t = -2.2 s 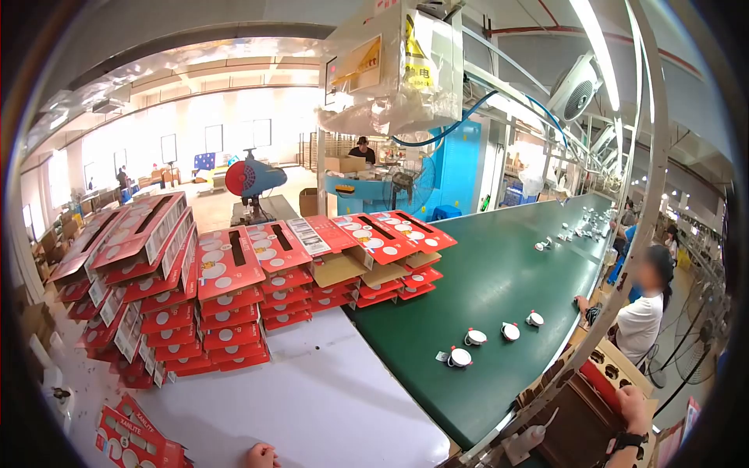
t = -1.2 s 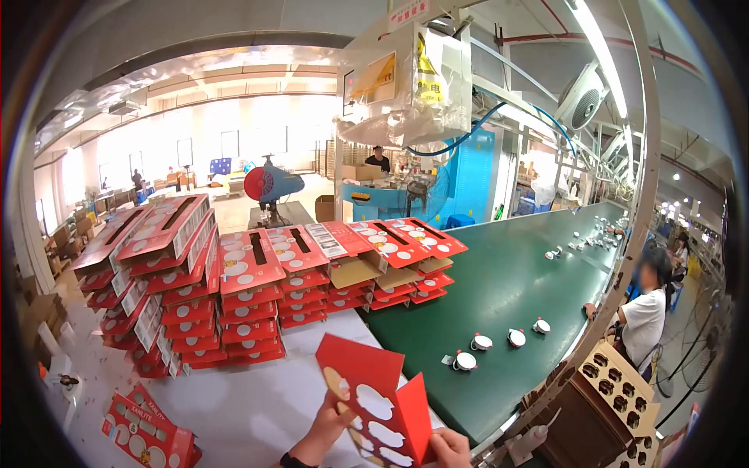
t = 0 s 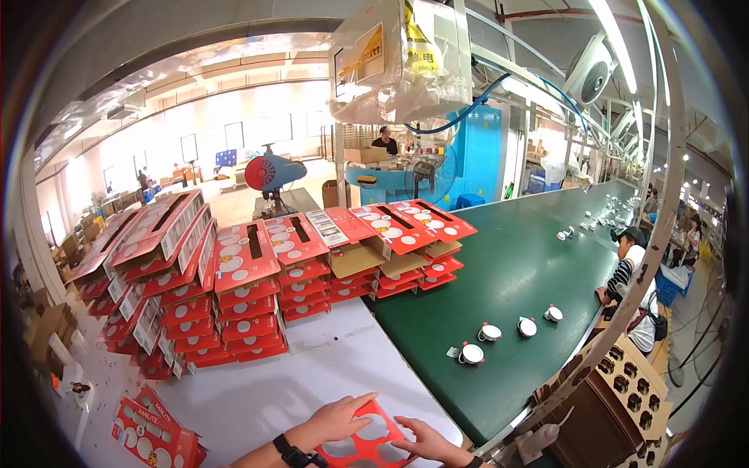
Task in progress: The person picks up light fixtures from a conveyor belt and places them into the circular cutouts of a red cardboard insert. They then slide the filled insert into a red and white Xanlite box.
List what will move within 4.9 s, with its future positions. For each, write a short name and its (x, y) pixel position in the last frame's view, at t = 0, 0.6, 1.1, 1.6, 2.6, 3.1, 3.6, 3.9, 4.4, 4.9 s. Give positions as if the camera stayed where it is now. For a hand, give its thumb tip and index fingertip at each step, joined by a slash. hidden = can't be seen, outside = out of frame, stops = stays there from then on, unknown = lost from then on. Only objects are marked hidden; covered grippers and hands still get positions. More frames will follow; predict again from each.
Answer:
red cardboard insert with circular cutouts: (363, 442) (354, 450) (349, 452) (359, 434) (347, 461) (360, 448) (367, 439) (317, 450) stops
round white light fixture: (472, 353) (472, 353) (472, 353) (472, 353) (472, 353) (468, 352) (454, 361) (413, 384) (379, 420) (385, 444)
left hand: (369, 421)/(368, 394) (359, 422)/(359, 405) (350, 426)/(350, 412) (353, 435)/(356, 423) (350, 431)/(355, 423) (346, 432)/(350, 424) (346, 427)/(351, 409) (374, 414)/(367, 397) (365, 430)/(367, 411) (381, 449)/(381, 414)
right hand: (397, 441)/(400, 419) (392, 458)/(391, 449) (390, 459)/(386, 450) (409, 454)/(407, 454) (411, 448)/(407, 448) (459, 363)/(471, 356) (446, 369)/(456, 366) (405, 391)/(410, 382) (381, 427)/(383, 413) (391, 428)/(384, 429)

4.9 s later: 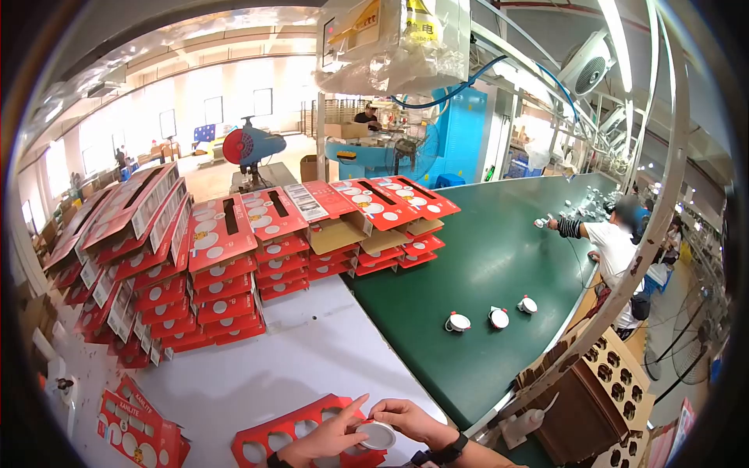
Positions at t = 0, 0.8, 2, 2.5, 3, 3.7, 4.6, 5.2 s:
red cardboard insert with circular cutouts: (298, 435) (298, 435) (298, 435) (298, 435) (295, 440) (305, 435) (304, 416) (309, 407)
round white light fixture: (376, 435) (371, 419) (367, 417) (348, 413) (347, 413) (356, 415) (338, 399) (338, 395)
round white light fixture: (459, 322) (459, 322) (459, 322) (459, 322) (459, 322) (459, 322) (443, 333) (392, 360)
left hand: (368, 436)/(366, 400) (362, 427)/(370, 406) (317, 421)/(315, 424) (328, 422)/(325, 423) (338, 424)/(336, 422) (352, 423)/(342, 424) (334, 407)/(325, 396) (342, 402)/(336, 381)
right hand: (377, 415)/(370, 416) (382, 425)/(379, 411) (376, 415)/(375, 406) (354, 412)/(358, 401) (355, 411)/(356, 407) (364, 414)/(370, 404) (448, 338)/(459, 339) (407, 360)/(414, 354)

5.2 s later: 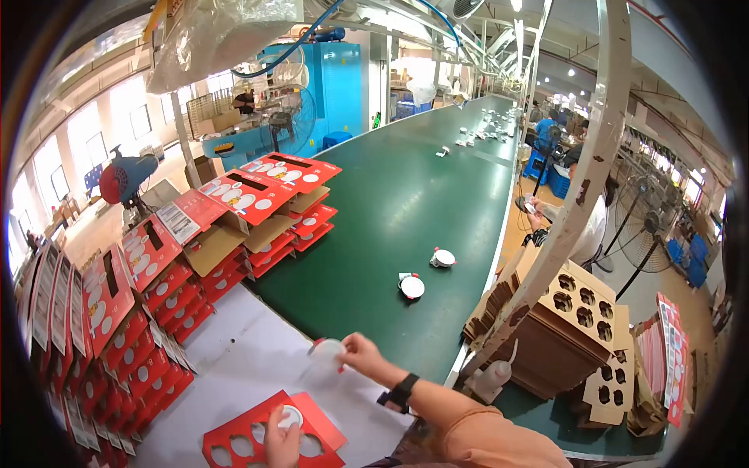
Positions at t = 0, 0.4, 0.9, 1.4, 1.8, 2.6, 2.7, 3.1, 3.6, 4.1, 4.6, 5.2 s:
round white light fixture: (326, 355) (313, 443) outside outside outside outside outside outside (326, 465) outside outside (327, 464)
left hand: (293, 427)/(276, 407) (317, 443)/(298, 420) outside/(296, 429) outside/(327, 443) (323, 454)/(318, 431) (322, 460)/(333, 449) (322, 460)/(331, 451) (326, 459)/(329, 457) (318, 461)/(313, 448) (331, 466)/(320, 443) outside/(341, 444) (327, 459)/(319, 439)
right hand: (337, 356)/(343, 346) (345, 431)/(338, 418) (335, 456)/(330, 448) (341, 444)/(338, 447) (348, 452)/(339, 440) outside/(337, 457) outside/(337, 457) (353, 466)/(337, 454) (348, 451)/(335, 435) (347, 451)/(338, 440) (344, 445)/(343, 448) (345, 440)/(337, 435)

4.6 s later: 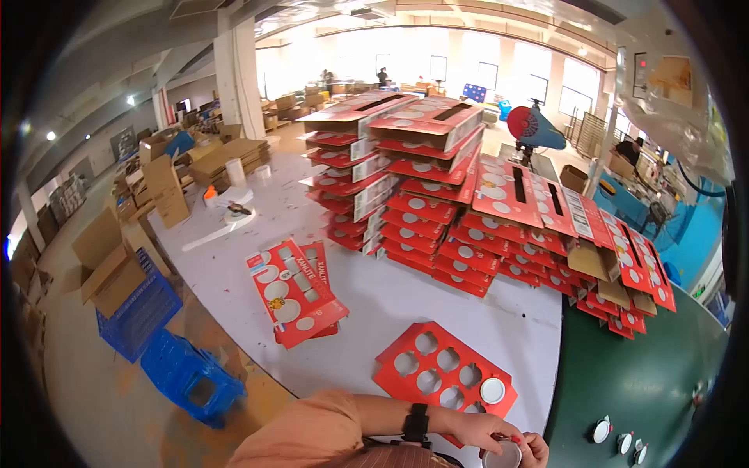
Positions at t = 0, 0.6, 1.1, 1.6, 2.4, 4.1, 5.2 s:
red cardboard insert with circular cutouts: (442, 377) (442, 377) (442, 377) (442, 377) (442, 377) hidden (469, 390)
round white light fixture: (502, 454) (504, 439) (500, 440) (497, 440) (506, 415) hidden (507, 425)
left hand: (497, 451)/(526, 441) (501, 436)/(514, 424) (497, 436)/(508, 423) (493, 439)/(499, 428) (470, 408)/(467, 407) unknown
right hand: (521, 443)/(517, 444) (522, 442)/(519, 435) (508, 445)/(513, 434) (504, 445)/(509, 435) (498, 425)/(504, 421) unknown

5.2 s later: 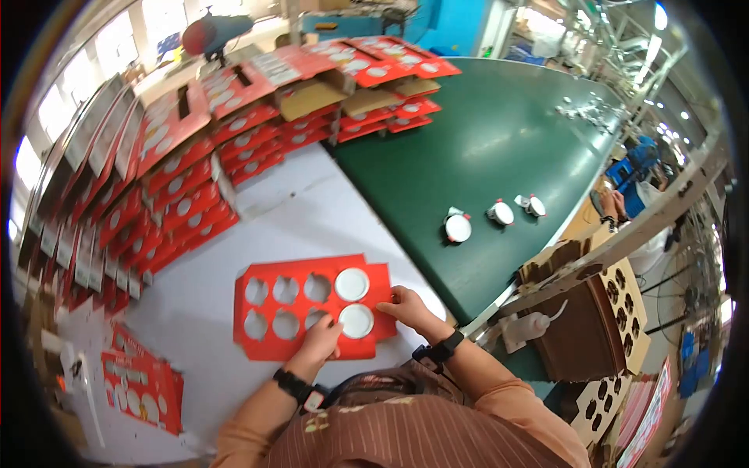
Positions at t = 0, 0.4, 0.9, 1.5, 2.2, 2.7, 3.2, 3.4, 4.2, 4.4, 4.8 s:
round white light fixture: (356, 321) (374, 319) stops
round white light fixture: (458, 228) (458, 229) (391, 267) (374, 346) (377, 332) (376, 340) (374, 344) (378, 345) (375, 321) (374, 323) (355, 299)
left hand: (342, 322)/(339, 326) (344, 325)/(341, 318) (339, 313)/(328, 283) (353, 333)/(352, 322) (357, 325)/(356, 305) (352, 330)/(357, 309) (349, 338)/(354, 317) (357, 340)/(359, 317) (360, 334)/(362, 305) (363, 337)/(360, 305) (305, 286)/(304, 291)
right hand: (384, 301)/(392, 287) (452, 234)/(471, 234) (392, 271)/(401, 256) (370, 317)/(369, 315) (375, 332)/(375, 316) (380, 343)/(376, 324) (382, 348)/(375, 331) (381, 344)/(375, 326) (390, 326)/(388, 309) (389, 324)/(390, 311) (366, 296)/(365, 284)

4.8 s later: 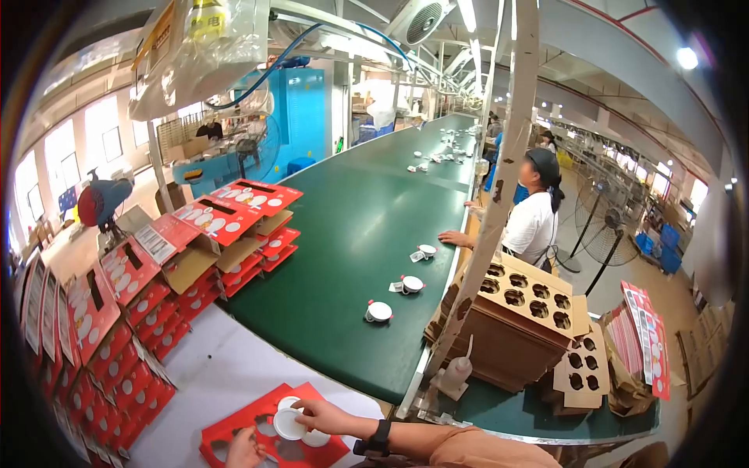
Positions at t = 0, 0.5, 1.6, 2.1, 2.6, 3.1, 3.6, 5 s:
red cardboard insert with circular cutouts: (267, 438) (284, 454) (287, 444) (289, 444) (291, 452) (290, 460) (279, 457) (253, 449)
round white light fixture: (289, 424) (235, 447) (295, 443) (300, 445) (300, 444) (260, 447) (244, 436) (244, 436)
round white light fixture: (378, 311) (378, 311) (378, 311) (378, 311) (378, 311) (378, 311) (378, 311) (314, 417)
left hand: (251, 428)/(252, 432) (272, 443)/(268, 439) (286, 451)/(281, 450) (287, 449)/(284, 449) (285, 453)/(280, 449) (288, 449)/(277, 446) (277, 448)/(269, 443) (299, 432)/(288, 413)
right hand: (296, 418)/(293, 410) (293, 427)/(291, 415) (298, 429)/(299, 426) (298, 442)/(293, 430) (303, 466)/(294, 445) (319, 460)/(303, 437) (318, 423)/(307, 409) (321, 422)/(321, 414)

